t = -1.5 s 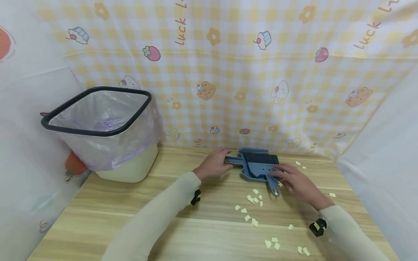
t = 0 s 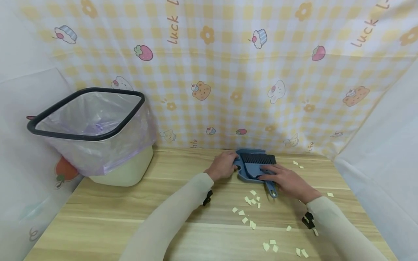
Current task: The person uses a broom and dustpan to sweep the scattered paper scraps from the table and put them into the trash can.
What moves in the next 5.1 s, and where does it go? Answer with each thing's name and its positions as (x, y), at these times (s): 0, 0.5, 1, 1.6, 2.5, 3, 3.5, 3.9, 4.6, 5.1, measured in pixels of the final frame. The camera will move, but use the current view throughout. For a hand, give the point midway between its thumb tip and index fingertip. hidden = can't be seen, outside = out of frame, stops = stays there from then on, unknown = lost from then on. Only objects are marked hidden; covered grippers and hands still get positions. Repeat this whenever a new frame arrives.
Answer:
blue dustpan: (251, 165) (250, 164) (250, 164) (244, 169) (221, 182) (207, 191) (199, 202) (196, 206) stops
blue hand brush with black bristles: (262, 169) (261, 167) (260, 167) (254, 173) (231, 188) (217, 197) (207, 208) (204, 211) (205, 209) (209, 188)
left hand: (236, 161) (235, 159) (234, 160) (227, 164) (201, 180) (183, 189) (174, 200) (173, 204) stops
right hand: (265, 180) (265, 178) (264, 180) (258, 186) (234, 203) (215, 215) (205, 226) (203, 229) (206, 225) (219, 201)

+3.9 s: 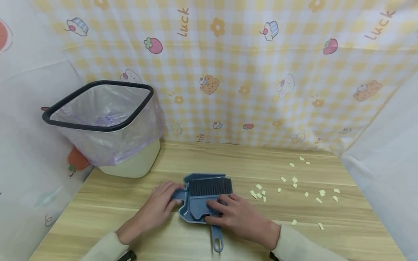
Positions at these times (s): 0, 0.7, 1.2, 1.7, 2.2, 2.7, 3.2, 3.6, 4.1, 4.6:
blue hand brush with black bristles: (211, 203) (212, 201) (217, 180) (246, 174) (262, 177) (257, 184) (267, 186) (276, 189) stops
right hand: (210, 220) (213, 216) (227, 193) (247, 172) (264, 170) (257, 176) (266, 180) (273, 181) (272, 181) (269, 181)

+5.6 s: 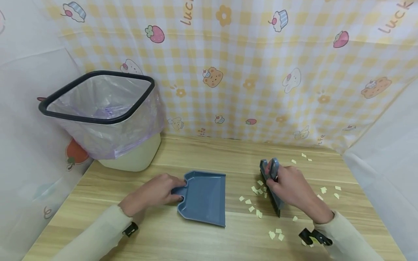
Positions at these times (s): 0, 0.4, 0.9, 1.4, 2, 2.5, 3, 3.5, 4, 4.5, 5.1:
blue hand brush with black bristles: (272, 185) (265, 185) (254, 188) (260, 192) (249, 184) (256, 190) (242, 192) (225, 190) (212, 186) (229, 180) (277, 189)
pale yellow paper scraps: (255, 199) (252, 199) (248, 199) (243, 202) (239, 199) (238, 198) (237, 199) (222, 200) (205, 200) (201, 201) (201, 201)
right hand: (266, 178) (261, 180) (251, 183) (257, 185) (247, 176) (252, 186) (237, 188) (220, 185) (208, 181) (229, 174) (277, 181)

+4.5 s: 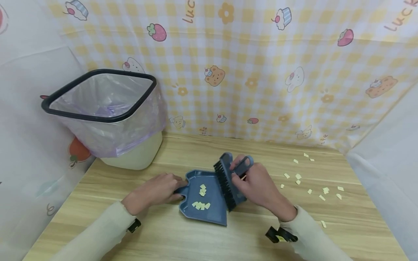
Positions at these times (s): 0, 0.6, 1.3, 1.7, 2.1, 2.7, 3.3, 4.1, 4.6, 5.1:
blue hand brush with black bristles: (231, 180) (278, 189) (321, 212) (319, 220) (304, 218) (274, 203) (285, 215) (268, 192) (285, 199) (272, 208)
right hand: (231, 174) (278, 180) (321, 202) (317, 212) (303, 209) (273, 194) (284, 206) (270, 180) (285, 187) (268, 197)

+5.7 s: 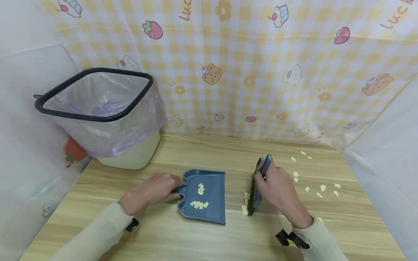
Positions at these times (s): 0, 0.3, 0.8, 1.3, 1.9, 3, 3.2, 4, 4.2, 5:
blue hand brush with black bristles: (257, 185) (264, 184) (260, 205) (244, 201) (227, 193) (237, 187) (247, 189) (262, 193) stops
pale yellow paper scraps: (200, 199) (200, 199) (200, 199) (200, 199) (200, 199) (200, 198) (200, 198) (200, 198) (200, 198) (200, 190)
left hand: (180, 192) (180, 192) (180, 192) (180, 192) (180, 192) (180, 192) (180, 192) (180, 191) (180, 191) (180, 183)
right hand: (258, 172) (264, 175) (255, 192) (238, 188) (223, 182) (235, 175) (246, 177) (261, 180) stops

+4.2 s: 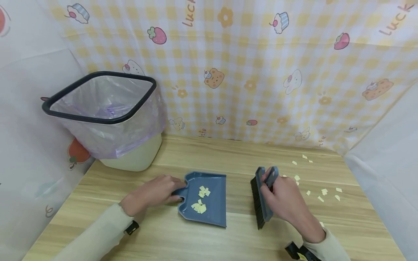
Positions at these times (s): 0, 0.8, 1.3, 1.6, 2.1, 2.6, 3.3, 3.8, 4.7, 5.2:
blue dustpan: (203, 198) (204, 190) (205, 172) (207, 157) (205, 138) (188, 110) (141, 90) (107, 83) (88, 80) (94, 81)
pale yellow paper scraps: (201, 200) (202, 192) (203, 176) (205, 161) (205, 142) (188, 114) (144, 91) (110, 86) (91, 87) (115, 108)
left hand: (181, 193) (181, 185) (181, 169) (181, 156) (177, 135) (157, 105) (106, 89) (69, 86) (49, 84) (55, 82)

